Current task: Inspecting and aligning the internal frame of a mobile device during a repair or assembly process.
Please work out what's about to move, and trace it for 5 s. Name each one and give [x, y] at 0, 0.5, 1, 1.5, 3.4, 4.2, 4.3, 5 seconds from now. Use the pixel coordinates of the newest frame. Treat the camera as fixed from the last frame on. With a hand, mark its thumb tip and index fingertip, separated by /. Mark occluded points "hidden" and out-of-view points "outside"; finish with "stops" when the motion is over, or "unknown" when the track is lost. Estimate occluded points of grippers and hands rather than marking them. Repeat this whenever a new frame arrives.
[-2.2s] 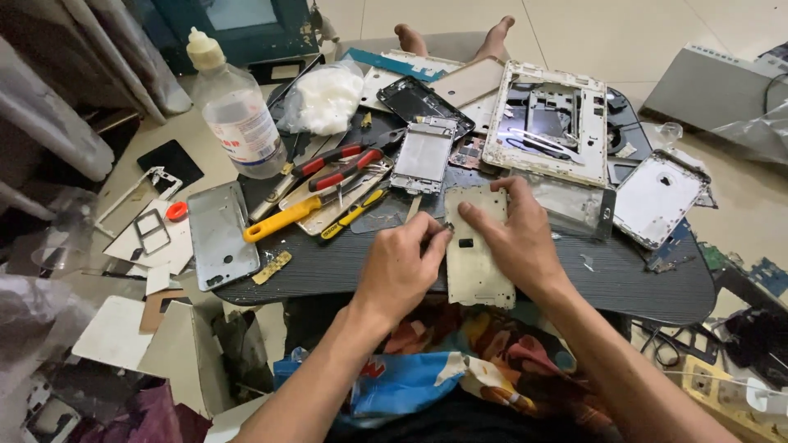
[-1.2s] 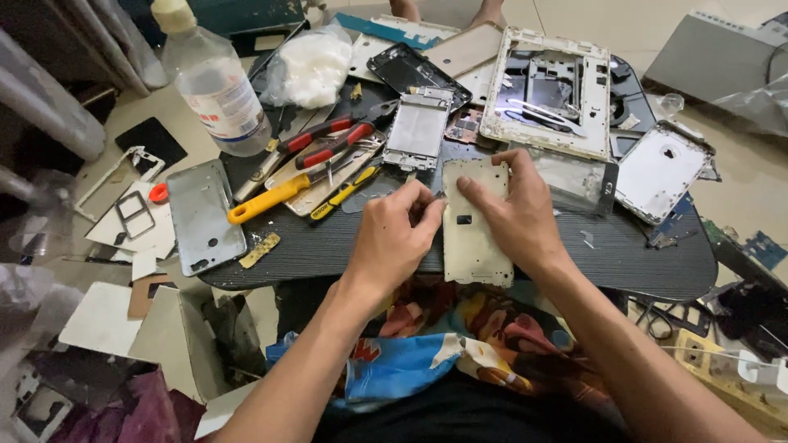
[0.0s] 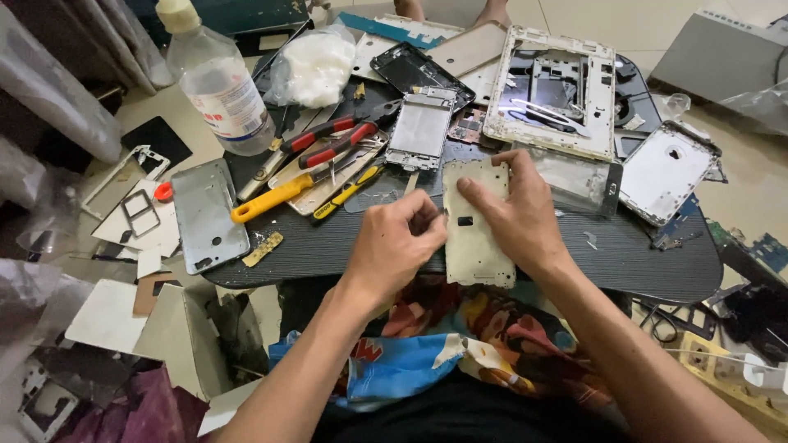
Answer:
beige metal phone mid-frame plate: [479, 223] [479, 222] [476, 223] [479, 221] [468, 204] [467, 204] [467, 202] [462, 206]
left hand: [447, 217]/[435, 236] [449, 216]/[437, 232] [438, 192]/[433, 206] [445, 206]/[441, 220] [425, 189]/[427, 196] [429, 200]/[428, 209] [431, 202]/[429, 211] [427, 185]/[421, 194]
right hand: [465, 183]/[494, 162] [459, 182]/[489, 163] [457, 185]/[489, 163] [460, 180]/[490, 160] [482, 216]/[497, 180] [470, 196]/[475, 184] [470, 193]/[474, 186] [462, 199]/[468, 190]

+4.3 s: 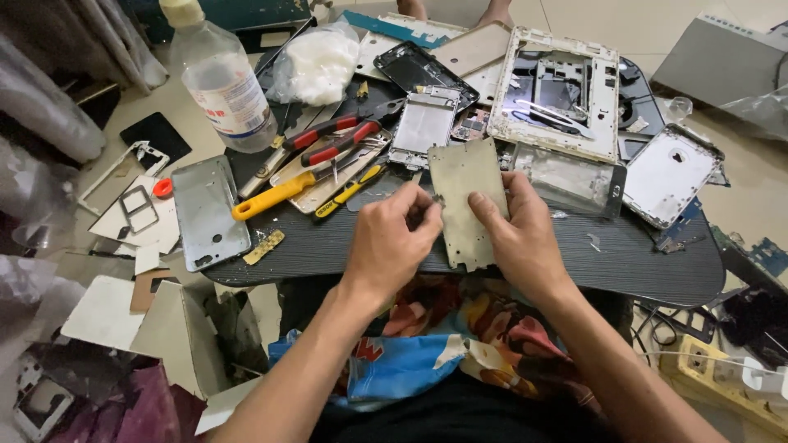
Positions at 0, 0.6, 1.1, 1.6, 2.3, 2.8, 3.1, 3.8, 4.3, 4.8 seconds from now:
left hand: [434, 203]/[432, 212] [430, 185]/[425, 195] [430, 184]/[425, 195] [429, 181]/[428, 192] [429, 183]/[426, 192] [420, 178]/[421, 190] [422, 176]/[421, 188] [427, 179]/[426, 187] [427, 182]/[426, 192] [434, 179]/[431, 189]

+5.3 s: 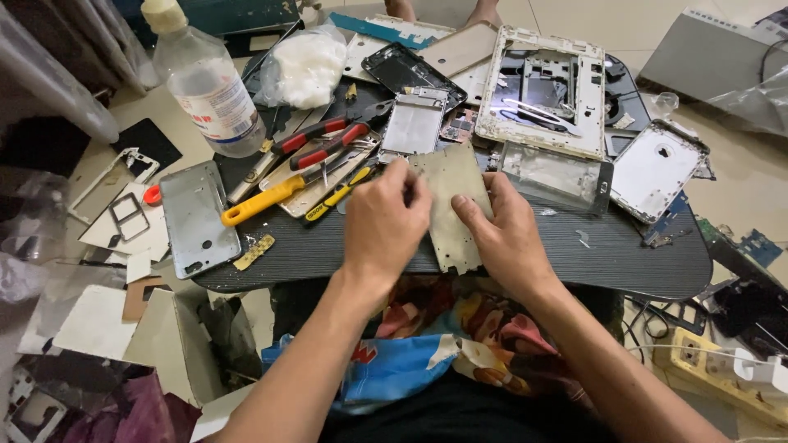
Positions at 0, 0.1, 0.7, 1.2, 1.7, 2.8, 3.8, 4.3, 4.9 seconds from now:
beige metal phone mid-frame plate: [452, 207] [452, 209] [452, 209] [453, 208] [451, 208] [457, 201] [467, 224] stops
left hand: [416, 180]/[418, 191] [415, 181]/[415, 190] [412, 183]/[419, 197] [413, 182]/[417, 193] [417, 184]/[414, 194] [414, 181]/[416, 188] [430, 188]/[427, 198] stops
right hand: [454, 197]/[461, 189] [454, 198]/[461, 190] [453, 198]/[460, 191] [454, 197]/[462, 190] [454, 198]/[460, 191] [450, 176]/[466, 200] [454, 176]/[464, 160] stops

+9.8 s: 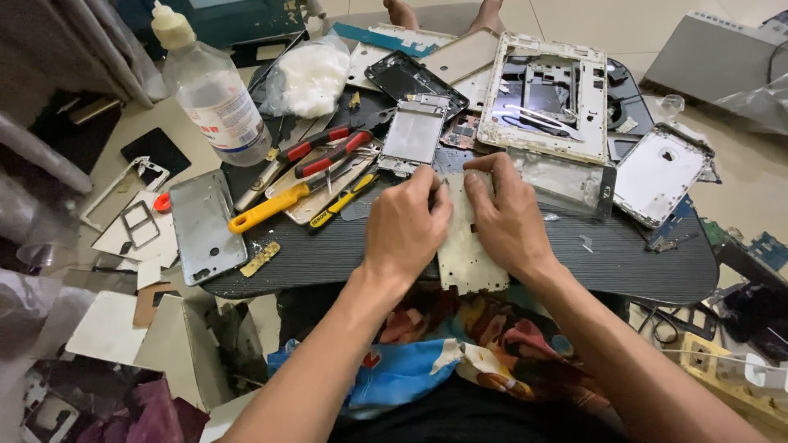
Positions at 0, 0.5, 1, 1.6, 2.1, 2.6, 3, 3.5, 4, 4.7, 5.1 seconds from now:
left hand: [439, 189]/[438, 204] [440, 190]/[441, 203] [439, 191]/[440, 203] [442, 187]/[438, 200] [441, 187]/[443, 203] [446, 188]/[445, 203] [443, 184]/[441, 198] [428, 180]/[425, 190] [430, 182]/[426, 192] [429, 188]/[427, 197] [430, 191]/[427, 198]
right hand: [473, 178]/[466, 168] [473, 178]/[466, 169] [475, 177]/[468, 168] [478, 178]/[471, 169] [476, 177]/[469, 167] [475, 178]/[467, 166] [475, 176]/[467, 164] [459, 179]/[467, 165] [451, 187]/[470, 169] [455, 182]/[469, 165] [458, 178]/[470, 162]

